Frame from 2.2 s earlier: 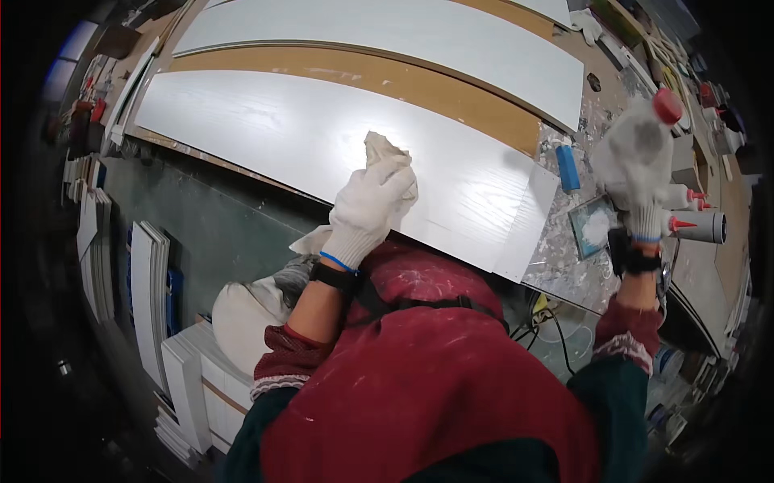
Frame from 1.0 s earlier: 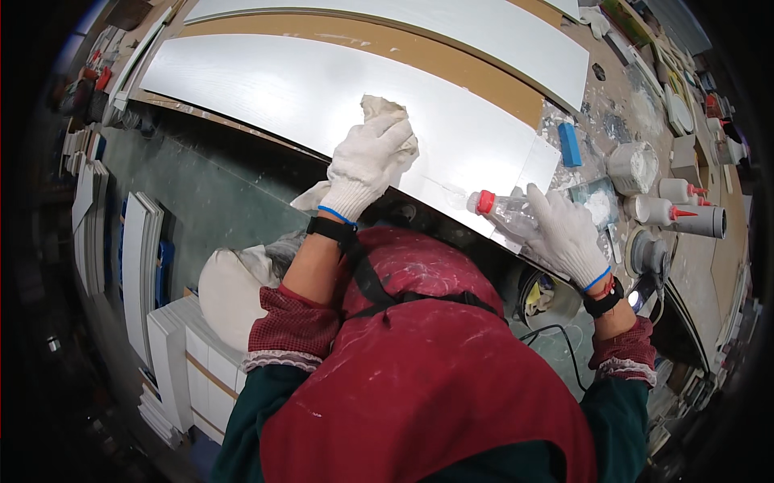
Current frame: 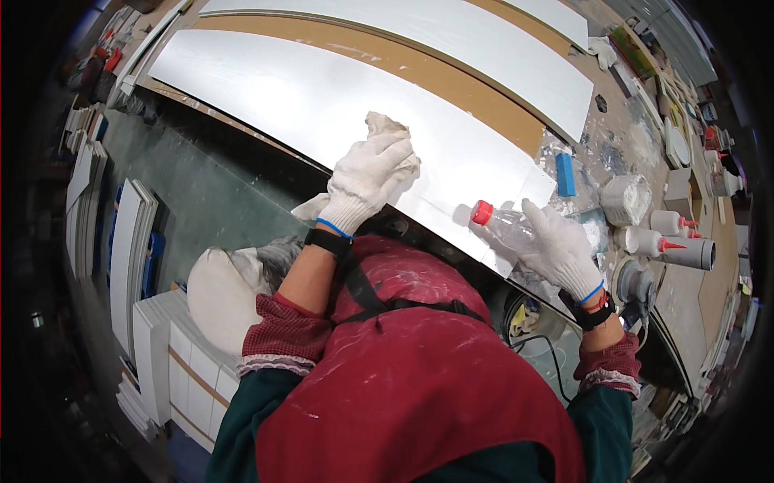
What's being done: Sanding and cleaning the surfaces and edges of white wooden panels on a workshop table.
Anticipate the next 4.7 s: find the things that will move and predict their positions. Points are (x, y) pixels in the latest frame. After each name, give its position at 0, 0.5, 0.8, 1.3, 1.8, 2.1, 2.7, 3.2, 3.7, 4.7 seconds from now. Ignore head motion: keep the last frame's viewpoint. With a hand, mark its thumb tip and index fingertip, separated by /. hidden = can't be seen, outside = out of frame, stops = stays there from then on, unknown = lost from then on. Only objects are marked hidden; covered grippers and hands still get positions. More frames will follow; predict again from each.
off-white cloth rag: (393, 142) (392, 141) (393, 142) (390, 141) (352, 223) (365, 222) (366, 216) (357, 214) (312, 185) (284, 176)
clear plastic bottle with red cap: (510, 228) (503, 227) (498, 226) (507, 210) (646, 143) (640, 143) (626, 139) stops
long white wood-grain panel: (339, 111) (339, 111) (339, 111) (339, 111) (339, 111) (339, 111) (339, 111) (339, 111) (300, 93) (265, 96)
small metal scraper blade: hidden hidden hidden hidden (523, 271) (523, 271) (514, 276) (507, 280) (523, 159) (466, 153)
left hand: (402, 172)/(411, 146) (404, 173)/(409, 143) (405, 172)/(410, 143) (406, 167)/(408, 140) (348, 194)/(355, 211) (364, 182)/(374, 200) (365, 175)/(366, 205) (357, 170)/(358, 204) (312, 140)/(312, 167) (280, 136)/(281, 155)
right hand: (525, 255)/(528, 205) (522, 245)/(524, 207) (518, 248)/(516, 202) (520, 237)/(526, 193) (622, 137)/(643, 132) (619, 136)/(637, 137) (497, 286)/(515, 255) (506, 291)/(509, 281) (523, 176)/(528, 174) (476, 173)/(481, 166)

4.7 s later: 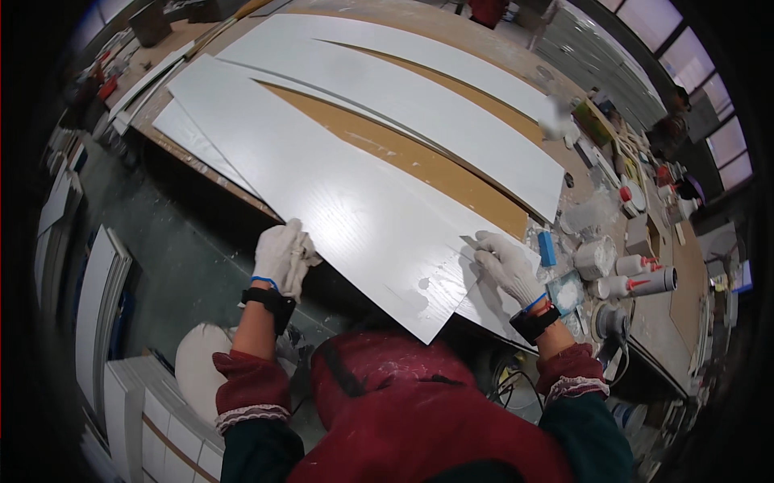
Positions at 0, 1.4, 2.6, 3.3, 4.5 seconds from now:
off-white cloth rag: (301, 260) (443, 360) (368, 298) stops
long white wood-grain panel: (321, 187) (338, 244) (322, 244) (322, 243) (333, 240)
small metal scraper blade: (469, 242) (410, 294) (398, 283) (385, 268) (393, 277)
left hand: (297, 219)/(299, 239) (435, 331)/(436, 331) (353, 259)/(350, 280) stops
right hand: (476, 257)/(478, 251) (425, 289)/(418, 287) (415, 271)/(405, 273) (405, 259)/(394, 259) (409, 266)/(399, 270)

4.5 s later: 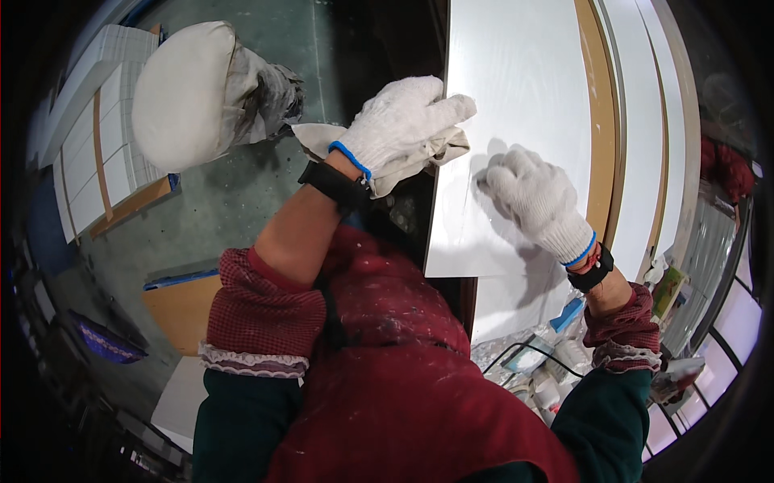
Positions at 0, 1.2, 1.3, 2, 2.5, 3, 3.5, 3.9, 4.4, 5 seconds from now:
off-white cloth rag: (423, 155) (422, 156) (423, 155) (426, 156) (429, 156) (435, 155) stops
long white wood-grain panel: (518, 72) (517, 71) (517, 70) (521, 68) (518, 58) (518, 39) (518, 30) (515, 30) (519, 33) (515, 27)
left hand: (460, 106)/(433, 119) (465, 108)/(430, 124) (465, 107)/(432, 125) (467, 110)/(432, 125) (475, 106)/(431, 119) (478, 106)/(442, 118) stops
right hand: (498, 186)/(488, 177) (493, 191)/(482, 182) (494, 192)/(482, 183) (491, 184)/(486, 175) (499, 183)/(488, 170) (495, 189)/(493, 182) (503, 185)/(502, 178) (496, 199)/(499, 193) (496, 194)/(497, 188) (495, 185)/(496, 175)

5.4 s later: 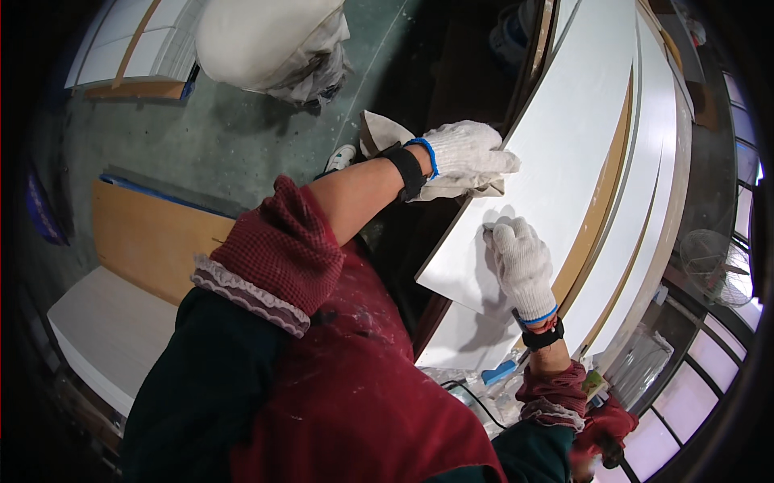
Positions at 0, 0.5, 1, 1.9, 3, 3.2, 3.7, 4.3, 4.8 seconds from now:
small metal scraper blade: (489, 227) (489, 226) (480, 236) (477, 239) (469, 251) (476, 242) (471, 251) (464, 256) (469, 251)
right hand: (491, 239)/(495, 230) (493, 242)/(492, 229) (481, 251)/(481, 240) (483, 253)/(482, 243) (477, 266)/(474, 251) (484, 258)/(484, 243) (476, 267)/(472, 255) (468, 274)/(470, 264) (476, 269)/(475, 256)

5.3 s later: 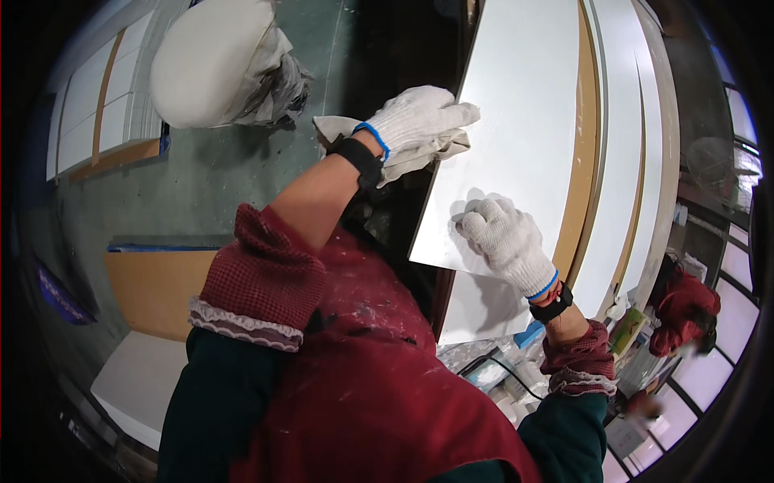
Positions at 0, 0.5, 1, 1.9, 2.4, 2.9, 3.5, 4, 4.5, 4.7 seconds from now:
long white wood-grain panel: (520, 85) (521, 96) (520, 107) (519, 108) (519, 109) (518, 111) (520, 113) (518, 117) stops
small metal scraper blade: (457, 219) (453, 214) (450, 222) (445, 230) (447, 224) (442, 230) (449, 217) (445, 228) (448, 223) (447, 214)
right hand: (471, 231)/(465, 220) (468, 226)/(462, 215) (465, 232)/(455, 219) (458, 245)/(452, 231) (463, 237)/(454, 220) (458, 244)/(452, 232) (461, 235)/(460, 221) (461, 242)/(451, 227) (463, 236)/(455, 222) (462, 228)/(458, 215)

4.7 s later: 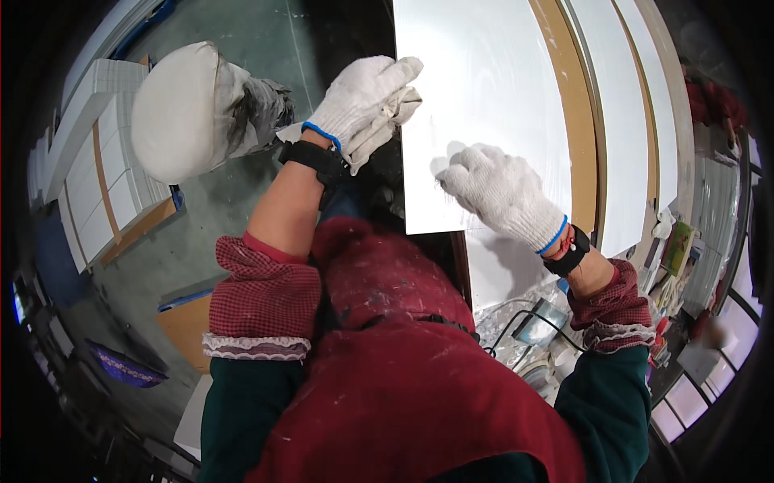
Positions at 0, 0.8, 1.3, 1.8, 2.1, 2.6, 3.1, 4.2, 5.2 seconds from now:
small metal scraper blade: (439, 176) (440, 169) (436, 141) (435, 156) (435, 137) (432, 139) (431, 109) hidden hidden
right hand: (460, 186)/(450, 174) (453, 177)/(444, 165) (449, 154)/(446, 143) (457, 161)/(450, 151) (454, 149)/(448, 137) (445, 145)/(451, 142) (443, 118)/(448, 115) (438, 122)/(445, 122) (448, 160)/(446, 154)

